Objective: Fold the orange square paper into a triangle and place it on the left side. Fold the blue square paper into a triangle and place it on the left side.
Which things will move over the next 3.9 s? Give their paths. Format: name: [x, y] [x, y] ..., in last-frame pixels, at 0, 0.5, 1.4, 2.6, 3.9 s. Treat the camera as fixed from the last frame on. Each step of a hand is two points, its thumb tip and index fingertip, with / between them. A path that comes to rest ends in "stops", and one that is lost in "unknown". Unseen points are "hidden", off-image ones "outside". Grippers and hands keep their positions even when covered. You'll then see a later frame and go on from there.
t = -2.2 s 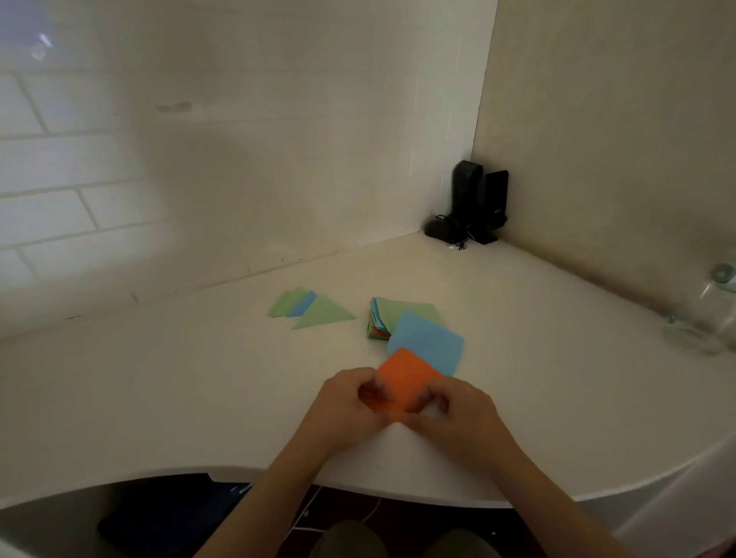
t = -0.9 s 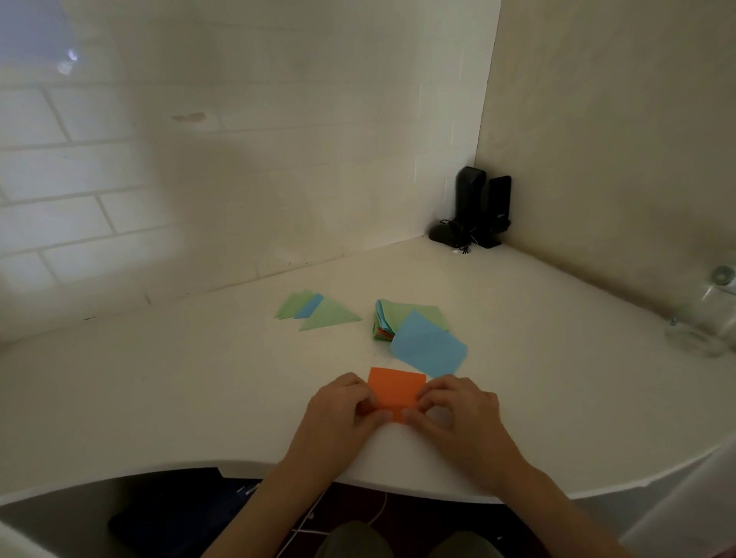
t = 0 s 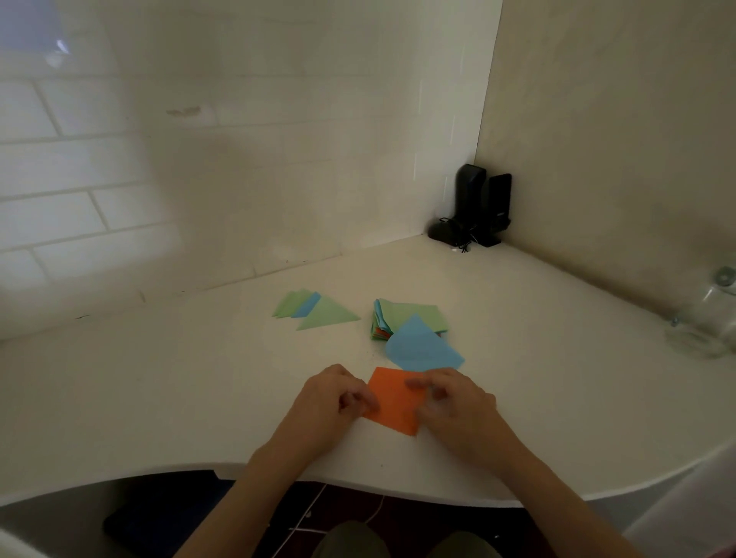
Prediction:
orange paper sheet: [397, 399] [393, 405] [382, 396] [388, 403] [329, 320]
blue paper sheet: [422, 347] [422, 347] [422, 347] [422, 347] [412, 375]
left hand: [364, 402]/[381, 408] [417, 442]/[389, 416] [383, 395]/[354, 397] [367, 394]/[365, 389] [400, 407]/[400, 388]
right hand: [413, 402]/[405, 380] [407, 419]/[405, 413] [383, 396]/[405, 403] [410, 398]/[411, 379] [395, 409]/[397, 409]

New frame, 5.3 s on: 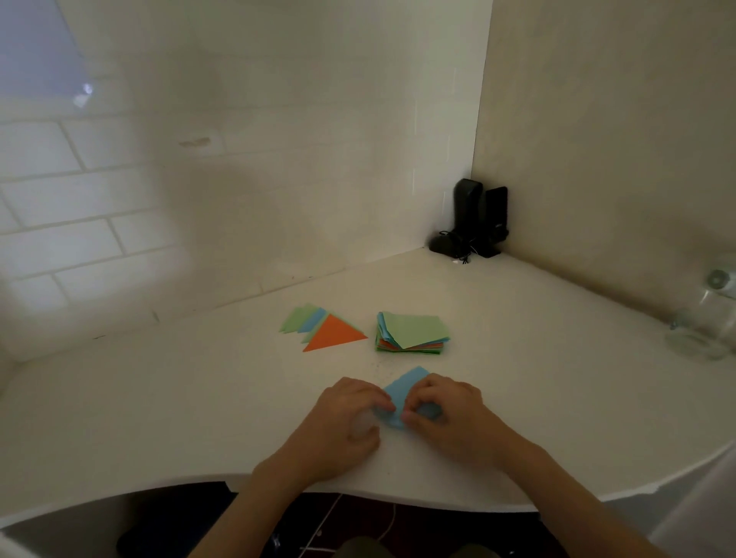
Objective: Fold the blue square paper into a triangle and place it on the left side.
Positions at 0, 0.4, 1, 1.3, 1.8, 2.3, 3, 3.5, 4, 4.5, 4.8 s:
blue paper sheet: [406, 395] [411, 388] [411, 390] [411, 392] [411, 400] [410, 402] [395, 399] [394, 405] [399, 404] [341, 357] [339, 341]
left hand: [373, 429]/[392, 408] [397, 407]/[397, 412] [408, 403]/[400, 394] [399, 404]/[392, 384] [372, 400]/[387, 401] [399, 420]/[395, 419] [395, 397]/[366, 409] [367, 405]/[361, 400] [399, 395]/[377, 370] [330, 357]/[324, 348] [328, 336]/[323, 334]
right hand: [399, 418]/[407, 422] [416, 408]/[420, 407] [410, 404]/[424, 406] [411, 408]/[418, 378] [425, 409]/[419, 379] [416, 419]/[414, 408] [400, 396]/[426, 408] [420, 408]/[428, 397] [422, 409]/[427, 398] [400, 351]/[405, 339] [395, 344]/[400, 335]

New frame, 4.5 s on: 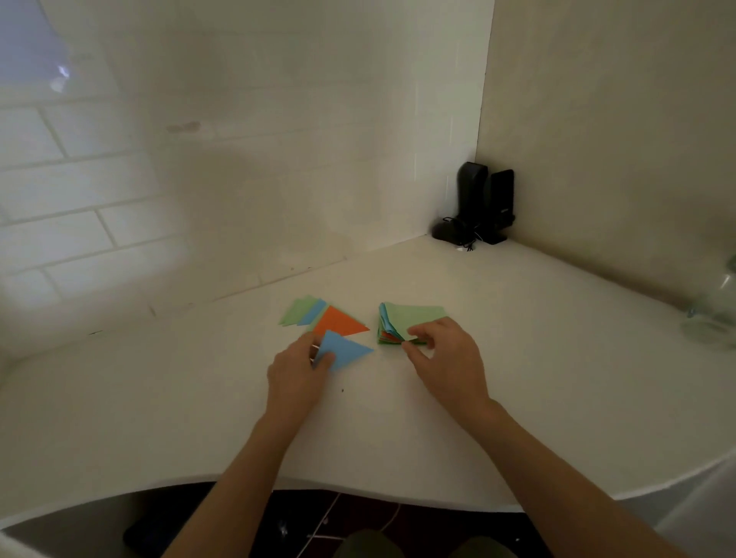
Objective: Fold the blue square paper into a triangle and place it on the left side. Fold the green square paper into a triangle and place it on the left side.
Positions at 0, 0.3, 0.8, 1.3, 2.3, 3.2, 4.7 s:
blue paper sheet: [342, 351] [340, 334] [340, 329] stops
green paper sheet: [413, 319] [409, 315] [412, 313] [413, 318] [416, 319] [424, 378] [409, 389]
left hand: [331, 351]/[324, 341] [328, 328]/[323, 327] [344, 331]/[331, 319] [353, 361]/[345, 354] [386, 364]/[383, 346] [413, 404]/[407, 402] [403, 409]/[396, 408]
right hand: [404, 344]/[408, 331] [398, 336]/[403, 327] [417, 329]/[420, 318] [397, 346]/[406, 333] [403, 347]/[406, 349] [417, 408]/[424, 412] [424, 415]/[427, 417]

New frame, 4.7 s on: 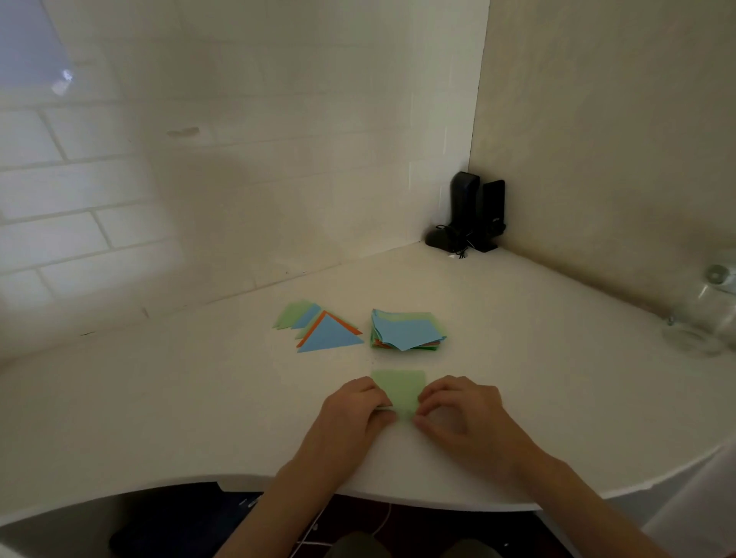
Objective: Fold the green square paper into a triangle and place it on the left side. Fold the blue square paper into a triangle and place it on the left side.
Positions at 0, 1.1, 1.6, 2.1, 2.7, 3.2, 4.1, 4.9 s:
green paper sheet: [400, 391] [409, 396] [404, 397] [383, 391] [382, 395] [389, 393] hidden [332, 346]
blue paper sheet: [408, 331] [408, 331] [408, 331] [408, 331] [408, 331] [408, 331] [396, 325] [421, 384]
left hand: [395, 411]/[387, 410] [376, 404]/[388, 412] [385, 415]/[392, 423] [374, 386]/[358, 388] [350, 395]/[344, 394] [386, 389]/[379, 369] [372, 338]/[367, 326] [405, 401]/[405, 401]
right hand: [415, 417]/[418, 419] [429, 394]/[411, 383] [413, 413]/[414, 400] [395, 385]/[409, 393] [408, 393]/[418, 382] [410, 391]/[416, 387] [393, 347]/[394, 342] [416, 412]/[424, 410]

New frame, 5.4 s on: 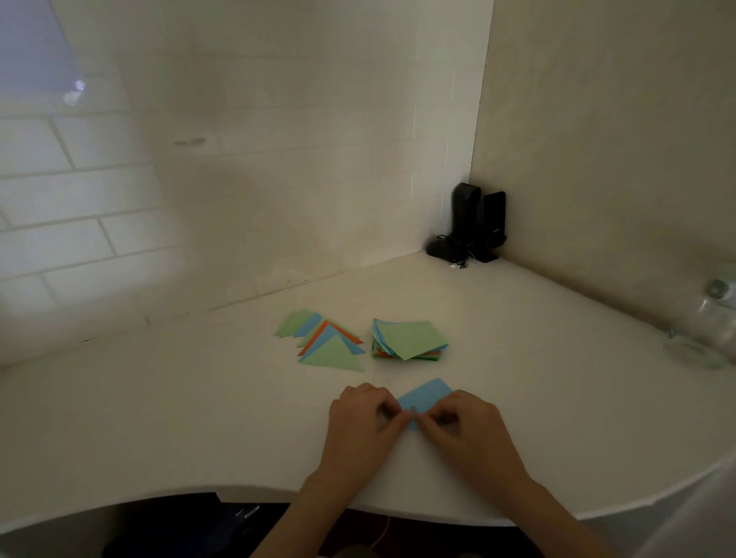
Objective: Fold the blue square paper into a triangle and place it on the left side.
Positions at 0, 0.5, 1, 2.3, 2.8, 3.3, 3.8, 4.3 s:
blue paper sheet: [423, 398] [420, 405] [403, 408] [402, 405] [410, 410] [398, 412] [383, 406] [383, 408]
left hand: [414, 411]/[399, 416] [398, 416]/[394, 408] [380, 437]/[399, 405] [393, 410]/[380, 390] [399, 420]/[400, 419] [384, 428]/[386, 429] [373, 417]/[362, 419] [375, 400]/[359, 406]
right hand: [414, 416]/[427, 425] [430, 428]/[428, 408] [409, 405]/[410, 415] [410, 424]/[427, 415] [440, 413]/[411, 399] [404, 418]/[403, 406] [393, 403]/[404, 410] [393, 402]/[413, 402]

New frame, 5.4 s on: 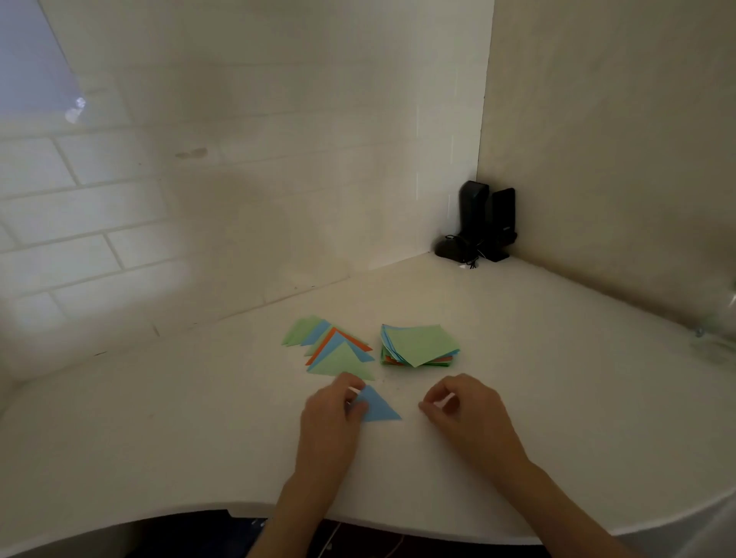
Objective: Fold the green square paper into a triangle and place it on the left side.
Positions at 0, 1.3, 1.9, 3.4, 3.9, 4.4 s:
blue paper sheet: [375, 406] [342, 368] stops
green paper sheet: [422, 344] [410, 340] [424, 385] [417, 401] [417, 416] [411, 412]
left hand: [363, 402]/[366, 388] [333, 367]/[327, 358] [409, 416]/[407, 391] [384, 437]/[411, 404] [401, 436]/[402, 433] [418, 425]/[386, 416]
right hand: [420, 404]/[427, 403] [410, 366]/[414, 364] [424, 416]/[432, 418] [410, 420]/[416, 421] [429, 460]/[431, 448] [415, 434]/[433, 444]

